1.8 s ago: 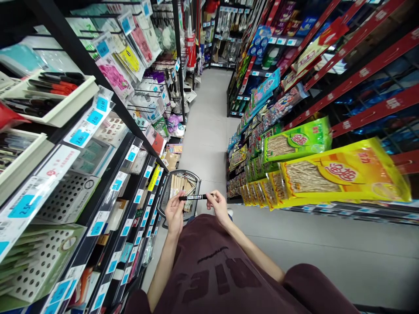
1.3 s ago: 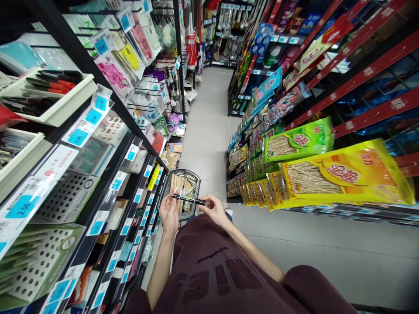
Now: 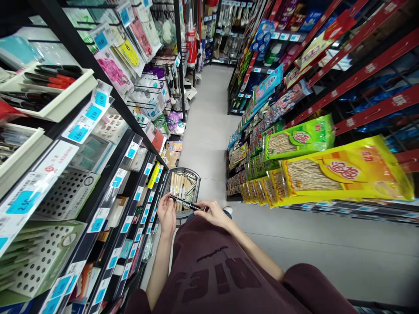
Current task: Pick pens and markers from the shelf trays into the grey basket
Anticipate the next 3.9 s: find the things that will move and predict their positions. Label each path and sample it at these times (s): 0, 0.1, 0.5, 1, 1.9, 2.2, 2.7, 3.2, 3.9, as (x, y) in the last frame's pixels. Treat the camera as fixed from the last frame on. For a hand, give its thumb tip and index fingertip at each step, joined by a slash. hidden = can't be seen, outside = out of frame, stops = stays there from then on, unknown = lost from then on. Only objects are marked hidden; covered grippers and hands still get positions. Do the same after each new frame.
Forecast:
black marker: (187, 204) (186, 204) (185, 207) (186, 206) (200, 201) (199, 201) (197, 200) stops
left hand: (172, 198)/(169, 194) (172, 198)/(169, 194) (175, 199)/(172, 195) (181, 200)/(178, 195) (195, 205)/(193, 199) (193, 205)/(191, 199) (190, 204)/(187, 198) (190, 204)/(187, 198) (188, 202)/(183, 198)
right hand: (195, 212)/(193, 207) (195, 213)/(192, 208) (192, 219)/(190, 215) (192, 218)/(192, 215) (205, 197)/(197, 200) (204, 197)/(196, 203) (202, 197)/(196, 204) (202, 197)/(196, 203) (201, 200)/(195, 199)

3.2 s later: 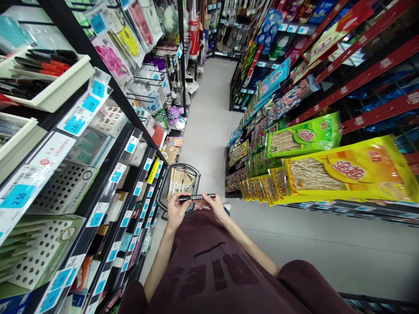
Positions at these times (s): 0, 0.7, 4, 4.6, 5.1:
black marker: (196, 197) (194, 198) (156, 132) (143, 130) (126, 119)
left hand: (190, 200)/(187, 195) (188, 199)/(183, 194) (169, 143)/(164, 152) (145, 148)/(139, 149) (93, 132)/(87, 129)
right hand: (203, 194)/(196, 200) (202, 197)/(195, 196) (147, 110)/(145, 123) (143, 104)/(138, 113) (154, 110)/(139, 113)

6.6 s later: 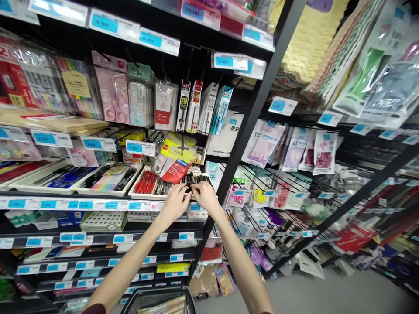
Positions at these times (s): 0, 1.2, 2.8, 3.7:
right hand: (194, 188)/(191, 185) (193, 187)/(189, 184) (194, 190)/(190, 186) outside

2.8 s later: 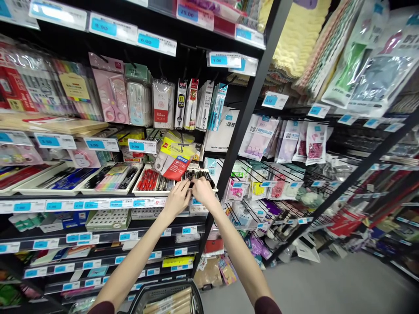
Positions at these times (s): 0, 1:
right hand: (195, 185)/(191, 181) (170, 310)/(168, 313)

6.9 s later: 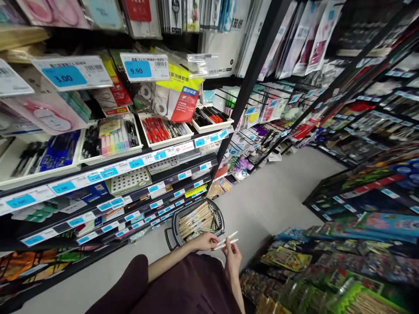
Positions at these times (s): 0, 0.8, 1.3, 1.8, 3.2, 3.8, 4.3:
white pen: (227, 238) (212, 227) (223, 238) (222, 240) (220, 239) (222, 240) (211, 239)
white pen: (226, 244) (222, 238) (231, 252) (230, 251) (229, 257) (231, 257) (223, 258)
left hand: (219, 250)/(220, 248) (207, 239)/(211, 242) (215, 252)/(216, 249) (214, 257)/(215, 252) (215, 253)/(214, 251) (216, 252)/(217, 255) (209, 247)/(210, 239)
right hand: (229, 240)/(226, 244) (215, 232)/(213, 232) (221, 243)/(221, 240) (217, 244)/(220, 241) (219, 248)/(217, 241) (219, 251)/(219, 243) (211, 249)/(211, 245)

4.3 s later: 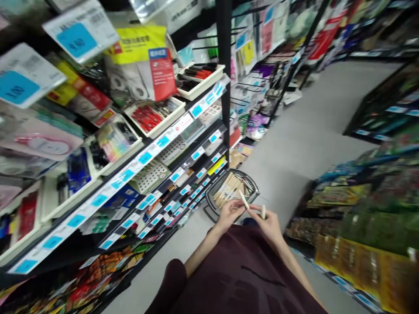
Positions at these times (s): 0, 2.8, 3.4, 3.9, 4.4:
white pen: (263, 213) (276, 213) (287, 215) (284, 210) (279, 209)
right hand: (248, 209)/(246, 206) (284, 198)/(273, 194) (294, 200)/(283, 194) (290, 197)/(279, 192) (287, 197)/(279, 192)

